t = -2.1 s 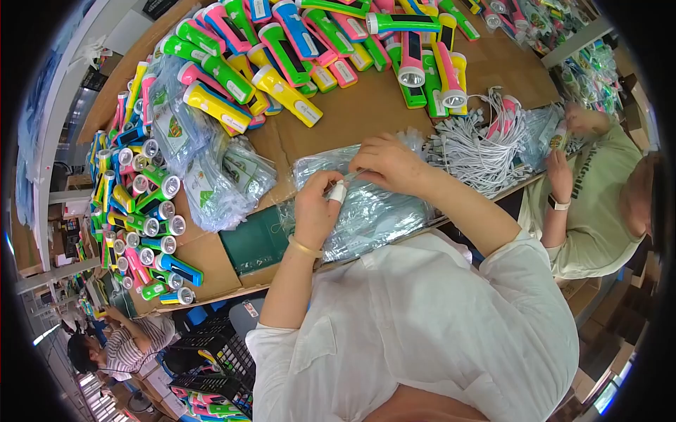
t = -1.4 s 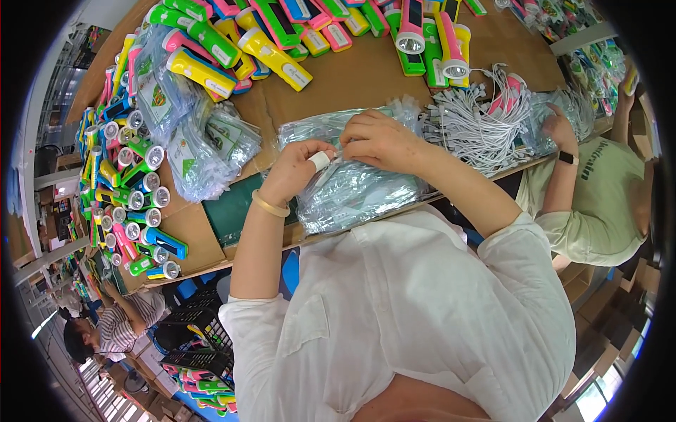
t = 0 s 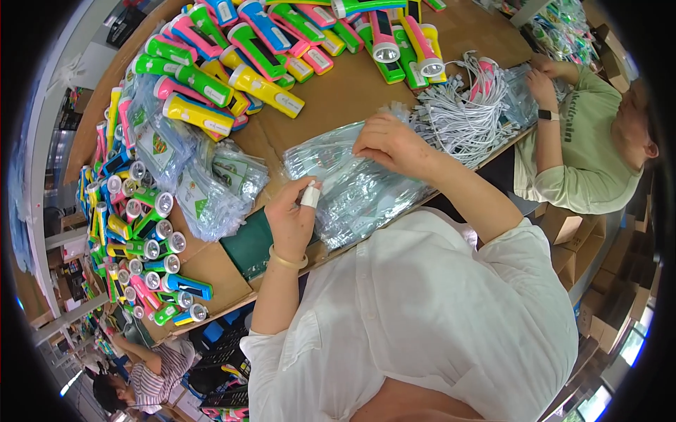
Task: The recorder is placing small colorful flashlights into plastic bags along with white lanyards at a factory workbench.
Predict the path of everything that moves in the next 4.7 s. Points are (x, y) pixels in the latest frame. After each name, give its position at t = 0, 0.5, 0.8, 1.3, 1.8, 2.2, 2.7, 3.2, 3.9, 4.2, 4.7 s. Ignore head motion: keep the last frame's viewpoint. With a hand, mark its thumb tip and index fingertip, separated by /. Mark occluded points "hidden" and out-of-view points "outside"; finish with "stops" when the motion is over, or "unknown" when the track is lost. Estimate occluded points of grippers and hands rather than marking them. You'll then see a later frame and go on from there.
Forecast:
green and yellow flashlight: (266, 92) (266, 92) (266, 92) (261, 83) (317, 164) (338, 186) (355, 195) (364, 182) (362, 184) (361, 184) (356, 188)
clear plastic bag: (354, 174) (355, 188) (343, 182) (342, 186) (346, 210) (356, 212) (359, 197) (363, 181) (362, 183) (361, 182) (357, 187)
white cable: hidden hidden hidden hidden hidden hidden hidden (470, 93) (385, 171) (401, 118) (362, 182)
left hand: (316, 188)/(312, 180) (320, 195)/(315, 184) (319, 205)/(318, 196) (356, 226)/(363, 220) (337, 217)/(340, 210) (335, 219)/(335, 211) (325, 206)/(319, 201) (318, 200)/(313, 198) (321, 204)/(314, 202) (322, 210)/(316, 207) (310, 208)/(301, 203)
right hand: (361, 158)/(358, 153) (338, 180)/(331, 177) (361, 162)/(360, 152) (281, 113)/(269, 73) (345, 190)/(326, 157) (366, 200)/(346, 174) (383, 181)/(366, 173) (477, 82)/(478, 80) (409, 130)/(419, 133) (435, 116)/(441, 121) (387, 163)/(397, 161)

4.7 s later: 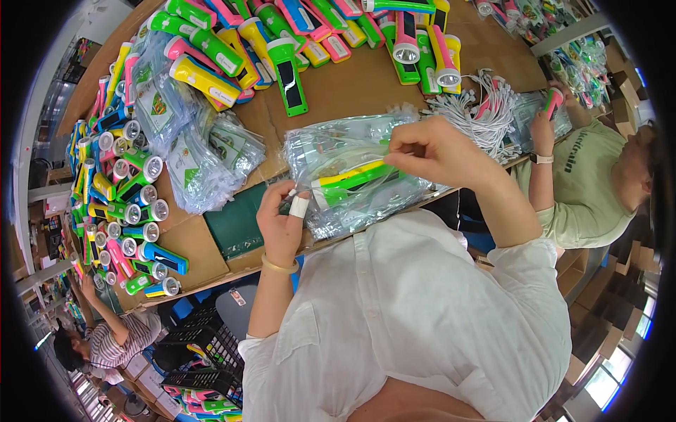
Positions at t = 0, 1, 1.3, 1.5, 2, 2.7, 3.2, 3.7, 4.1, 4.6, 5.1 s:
green and yellow flashlight: (357, 180) (373, 151) (396, 81) (397, 88) (432, 32) hidden hidden hidden hidden hidden hidden
clear plastic bag: (357, 179) (364, 150) (388, 76) (385, 84) (416, 24) hidden hidden hidden hidden hidden hidden
clear plastic bag: hidden hidden hidden hidden hidden (351, 164) (359, 174) (356, 178) (357, 196) (353, 197) (352, 199)
white cable: (364, 175) (371, 144) (397, 74) (396, 79) (429, 24) hidden hidden hidden hidden hidden hidden
left hand: (304, 194)/(296, 187) (293, 169)/(293, 162) (335, 132)/(328, 98) (330, 108)/(308, 78) (291, 143)/(295, 137) (307, 178)/(305, 168) (328, 181)/(323, 163) (312, 186)/(308, 178) (312, 195)/(310, 186) (308, 192)/(303, 184) (310, 197)/(304, 188)
right hand: (392, 161)/(403, 160) (423, 122)/(423, 124) (448, 82)/(445, 86) (466, 94)/(461, 99) (488, 41)/(477, 49) (368, 156)/(355, 133) (348, 176)/(346, 168) (364, 165)/(357, 159) (338, 186)/(320, 182) (332, 186)/(316, 184) (333, 186)/(325, 183)

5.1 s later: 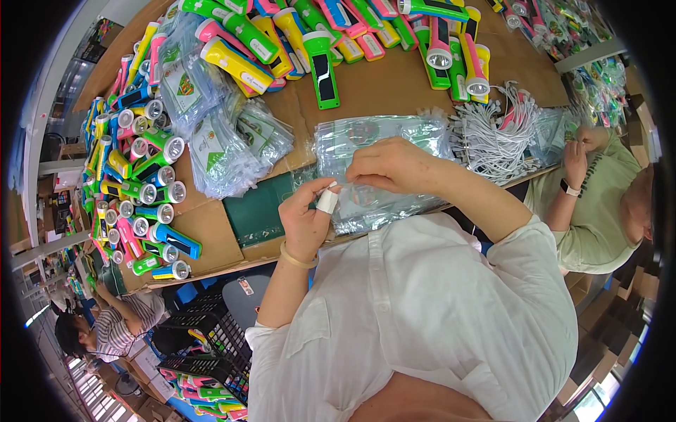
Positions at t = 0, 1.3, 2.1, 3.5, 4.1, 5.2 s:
green and pink flashlight: (322, 70) (362, 166) (400, 183) (402, 181) (405, 185) (401, 188)
clear plastic bag: (378, 196) (379, 203) (402, 180) (401, 178) (403, 181) (400, 185)
white cable: hidden hidden (493, 154) (415, 164) (467, 135) (412, 179)
left hand: (337, 191)/(331, 182) (352, 216)/(355, 211) (359, 184)/(356, 180) (359, 198)/(356, 188) (361, 214)/(367, 208) (356, 206)/(353, 196)
right hand: (360, 182)/(353, 178) (383, 190)/(375, 161) (500, 161)/(501, 159) (448, 155)/(455, 154) (483, 142)/(489, 146) (441, 178)/(446, 177)

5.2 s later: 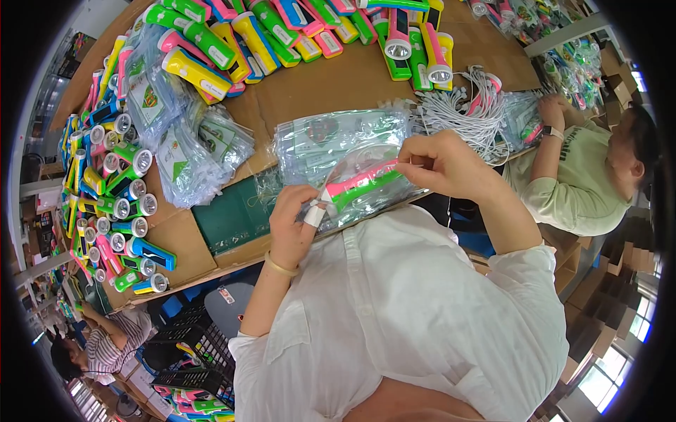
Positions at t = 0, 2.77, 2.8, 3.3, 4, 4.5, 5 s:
pink and yellow flashlight: (398, 33) (398, 33) (398, 33) (398, 33) (398, 33) (393, 39) (348, 130)
clear plastic bag: hidden (357, 149) (356, 150) (345, 166) (341, 150) (351, 151) (350, 184)
left hand: (319, 204)/(315, 195) (328, 128)/(328, 118) (328, 128)/(327, 118) (302, 147)/(299, 140) (294, 159)/(298, 147) (336, 186)/(349, 179) (319, 185)/(330, 176)
right hand: (402, 168)/(408, 167) (354, 121)/(354, 116) (355, 121)/(355, 117) (330, 143)/(315, 132) (343, 131)/(339, 128) (403, 43)/(383, 30) (345, 145)/(343, 105)

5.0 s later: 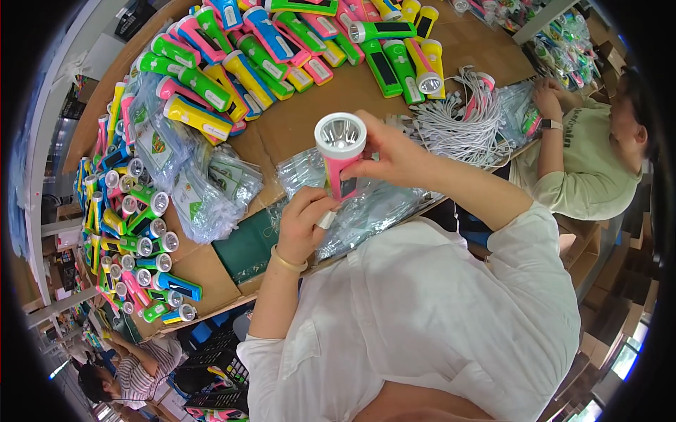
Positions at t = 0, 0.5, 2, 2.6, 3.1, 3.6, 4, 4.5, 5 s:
pink and yellow flashlight: (342, 160) (349, 201) (344, 207) (350, 213) (373, 167) hidden hidden hidden hidden
clear plastic bag: (354, 209) (352, 205) (346, 207) (353, 214) (360, 167) hidden hidden hidden hidden
clear plastic bag: hidden hidden hidden hidden hidden (368, 173) (361, 174) (359, 179) (344, 190)
white cable: hidden hidden (337, 198) (356, 175) (373, 156) hidden hidden hidden hidden
left hand: (326, 213)/(333, 204) (322, 219)/(321, 213) (303, 222)/(298, 217) (310, 228)/(305, 222) (286, 190)/(285, 184) (332, 152)/(329, 144) (324, 151)/(323, 140) (320, 160)/(320, 155) (300, 179)/(297, 174)
right hand: (341, 175)/(335, 137) (361, 204)/(340, 195) (357, 195)/(365, 188) (326, 226)/(321, 216) (407, 137)/(408, 132) outside (360, 129)/(350, 113) (345, 150)/(343, 144) (322, 173)/(311, 172)

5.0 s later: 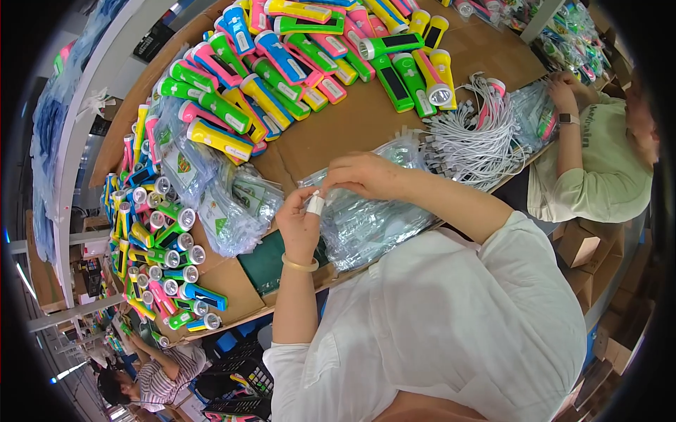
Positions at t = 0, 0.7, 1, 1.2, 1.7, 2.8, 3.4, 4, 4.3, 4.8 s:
blue and pink flashlight: (281, 57) (281, 57) (281, 57) (272, 50) hidden (386, 227) (395, 227) (393, 228) (385, 230) (378, 239)
clear plastic bag: (361, 206) (365, 211) (373, 206) (369, 203) (370, 208) (386, 229) (394, 227) (391, 225) (385, 227) (379, 241)
white cable: hidden hidden hidden hidden hidden hidden (482, 124) (407, 216) (386, 218) hidden
left hand: (319, 196)/(316, 191) (329, 223)/(331, 215) (355, 248)/(358, 244) (360, 252)/(363, 246) (351, 249)/(357, 242) (367, 227)/(360, 222) (362, 230)/(353, 224) (356, 234)/(353, 225) (341, 231)/(337, 224) (346, 233)/(346, 227)
right hand: (340, 190)/(329, 189) (369, 190)/(366, 185) (315, 101)/(312, 79) (271, 75)/(289, 46) (300, 91)/(311, 73) (403, 223)/(394, 213) (489, 109)/(488, 109) (434, 227)/(448, 220) (411, 223)/(419, 216) (359, 235)/(360, 225)

